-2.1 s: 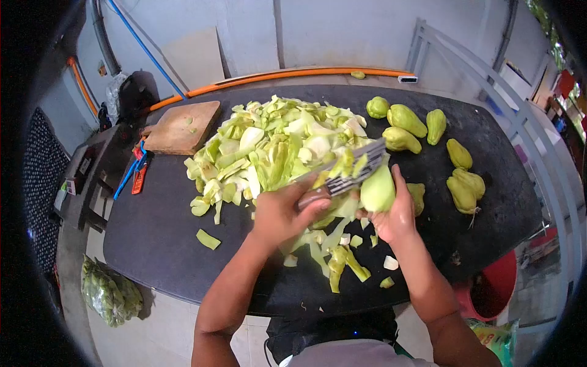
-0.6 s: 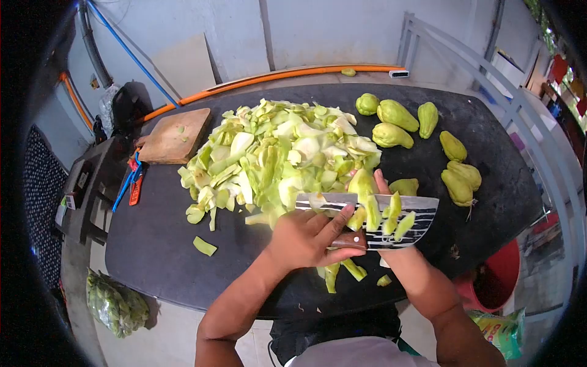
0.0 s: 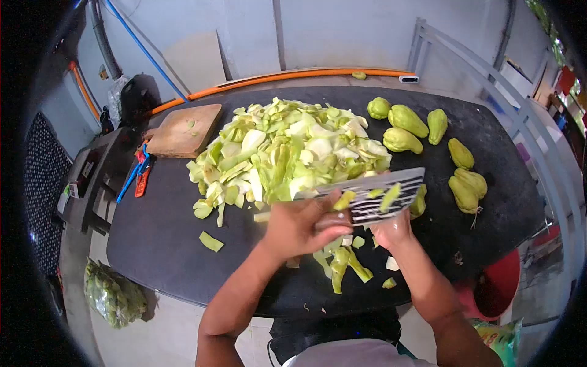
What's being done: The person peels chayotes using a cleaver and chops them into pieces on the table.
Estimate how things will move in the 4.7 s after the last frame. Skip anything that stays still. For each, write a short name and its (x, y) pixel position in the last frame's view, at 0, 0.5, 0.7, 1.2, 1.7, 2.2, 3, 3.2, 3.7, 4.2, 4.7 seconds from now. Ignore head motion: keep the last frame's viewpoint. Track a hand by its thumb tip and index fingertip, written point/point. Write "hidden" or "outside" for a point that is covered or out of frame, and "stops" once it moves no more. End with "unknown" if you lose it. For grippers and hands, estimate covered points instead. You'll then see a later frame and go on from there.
cleaver with striped blade and wooden handle: (369, 198) (371, 208) (374, 211) (343, 155) (381, 177) (383, 185) (376, 196) (376, 198) (377, 197) (373, 195) (370, 177)
peeled pale green chayote: (377, 182) (379, 178) (378, 179) (380, 193) (401, 192) (401, 195) (392, 202) (390, 202) (392, 204) (389, 201) (371, 202)
left hand: (344, 235)/(336, 191) (353, 241)/(350, 195) (353, 241)/(348, 194) (339, 198)/(332, 200) (369, 223)/(369, 225) (372, 227)/(370, 230) (372, 222)/(364, 235) (374, 222)/(365, 236) (374, 227)/(360, 243) (375, 227)/(360, 242) (364, 219)/(352, 220)
right hand: (390, 178)/(366, 176) (401, 170)/(372, 169) (392, 173)/(374, 170) (393, 167)/(377, 174) (426, 164)/(408, 173) (425, 163)/(395, 161) (401, 161)/(387, 159) (398, 162)/(383, 159) (394, 163)/(378, 158) (395, 161)/(379, 159) (412, 162)/(374, 164)

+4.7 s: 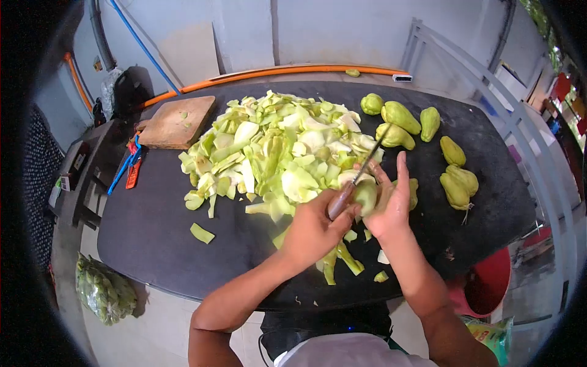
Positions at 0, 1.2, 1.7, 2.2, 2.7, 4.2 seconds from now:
cleaver with striped blade and wooden handle: (363, 169) (265, 118) (346, 171) (349, 176) (349, 176) (327, 157)
peeled pale green chayote: (364, 195) (361, 187) (380, 174) (383, 177) (387, 179) (381, 179)
left hand: (357, 210)/(344, 211) (277, 157)/(279, 153) (344, 204)/(338, 210) (345, 209)/(337, 215) (345, 210)/(336, 215) (325, 192)/(314, 196)
right hand: (405, 155)/(366, 157) (346, 196)/(332, 176) (396, 145)/(381, 152) (405, 141)/(383, 155) (412, 138)/(379, 148) (409, 144)/(377, 160)

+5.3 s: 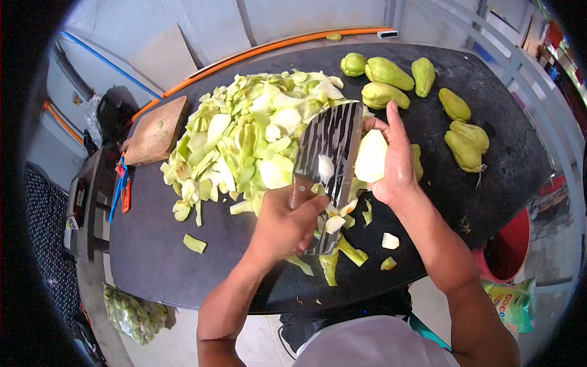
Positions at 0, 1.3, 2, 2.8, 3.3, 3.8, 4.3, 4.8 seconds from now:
cleaver with striped blade and wooden handle: (327, 165) (335, 173) (335, 171) (340, 170) (339, 171) (389, 191) (397, 197) (388, 186)
peeled pale green chayote: (371, 157) (367, 168) (363, 172) (362, 174) (357, 177) (379, 159) (384, 163) (375, 165)
left hand: (324, 200)/(317, 209) (336, 205)/(321, 219) (338, 206)/(324, 221) (342, 204)/(329, 218) (334, 203)/(330, 214) (344, 234)/(350, 193) (355, 240)/(359, 193) (354, 227)/(349, 184)
right hand: (394, 107)/(360, 122) (379, 106)/(350, 110) (365, 113)/(341, 121) (358, 117)/(344, 123) (354, 118)/(337, 124) (447, 135)/(390, 120) (453, 144)/(402, 114) (424, 137)/(389, 120)

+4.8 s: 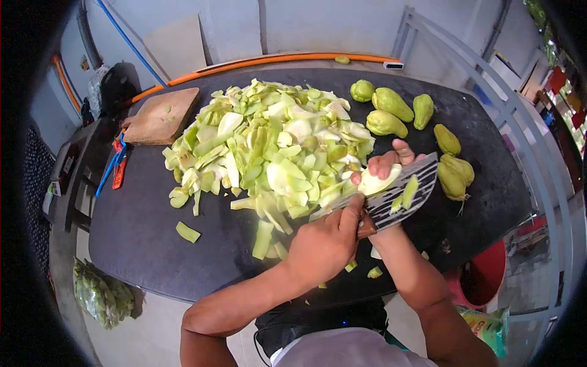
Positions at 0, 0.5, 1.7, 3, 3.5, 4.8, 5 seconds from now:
cleaver with striped blade and wooden handle: (387, 198) (314, 142) (312, 158) (312, 158) (322, 165) (327, 165) (323, 159)
peeled pale green chayote: (378, 180) (370, 169) hidden hidden hidden hidden hidden
peeled chayote half: hidden hidden hidden (358, 154) (363, 162) (355, 171) (355, 164)
left hand: (352, 232)/(355, 192) (317, 188)/(306, 161) (304, 167)/(306, 184) (315, 187)/(310, 197) (325, 196)/(319, 201) (332, 194)/(325, 205) (327, 188)/(324, 198)
right hand: (422, 161)/(396, 143) (395, 138)/(364, 136) (522, 216)/(526, 206) (362, 122)/(353, 129) (380, 117)/(359, 141) (351, 130)/(347, 141) (373, 120)/(352, 136)

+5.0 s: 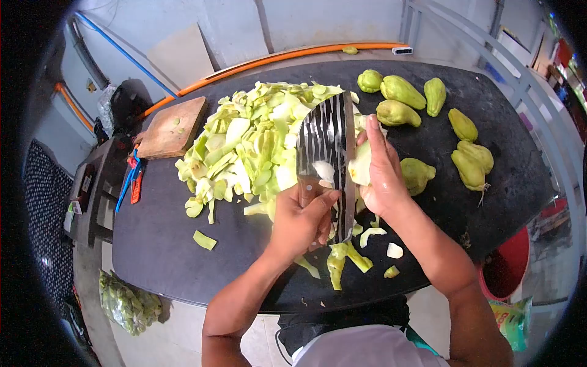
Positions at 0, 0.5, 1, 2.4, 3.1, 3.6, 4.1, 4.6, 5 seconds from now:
cleaver with striped blade and wooden handle: (327, 161) (340, 170) (345, 173) (329, 167) (337, 172) (344, 177) (347, 177) (351, 174) (333, 147)
peeled chayote half: (360, 164) (357, 186) (352, 186) (377, 154) (377, 162) (382, 166) (378, 166) (373, 168) (377, 162)
left hand: (333, 191)/(331, 201) (341, 201)/(332, 212) (348, 198)/(334, 217) (332, 196)/(319, 209) (341, 201)/(326, 214) (345, 206)/(329, 222) (350, 206)/(335, 224) (354, 205)/(339, 222) (333, 200)/(327, 199)
right hand: (375, 115)/(356, 134) (358, 125)/(334, 134) (346, 133)/(331, 135) (402, 105)/(357, 127) (404, 104)/(357, 134) (395, 104)/(353, 131) (382, 109)/(348, 116) (393, 110)/(355, 115) (420, 119)/(377, 140)

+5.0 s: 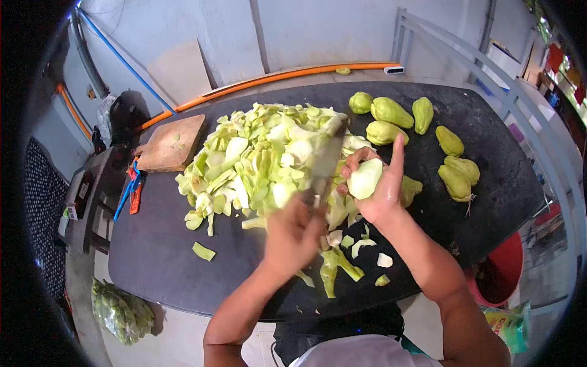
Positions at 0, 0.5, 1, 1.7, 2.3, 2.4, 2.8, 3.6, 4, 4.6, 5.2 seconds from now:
cleaver with striped blade and wooden handle: (326, 165) (380, 205) (378, 202) (365, 186) (305, 165) (299, 158) (303, 170) (296, 155) (344, 178) (361, 202) (305, 160)
peeled chayote half: (365, 178) (372, 179) (362, 185) (356, 176) (386, 194) (431, 199) (495, 277) hidden hidden hidden hidden
whole green chayote: (409, 190) (409, 190) (409, 190) (409, 190) (409, 190) (409, 190) (409, 190) (408, 157) (372, 182) (355, 171) (380, 156)
left hand: (326, 213)/(320, 211) (344, 241)/(349, 206) (345, 237)/(345, 203) (336, 223)/(333, 195) (298, 203)/(291, 189) (294, 200)/(288, 180) (302, 193)/(292, 201) (294, 199)/(277, 213) (312, 219)/(311, 189) (321, 220)/(331, 190) (282, 197)/(280, 178)
right hand: (404, 138)/(365, 159) (411, 157)/(379, 163) (407, 162)/(370, 166) (369, 161)/(355, 156) (398, 193)/(390, 155) (438, 200)/(425, 158) (506, 265)/(512, 258) (403, 177)/(415, 142) (363, 175)/(362, 160) (359, 199)/(359, 176) (392, 157)/(368, 150)

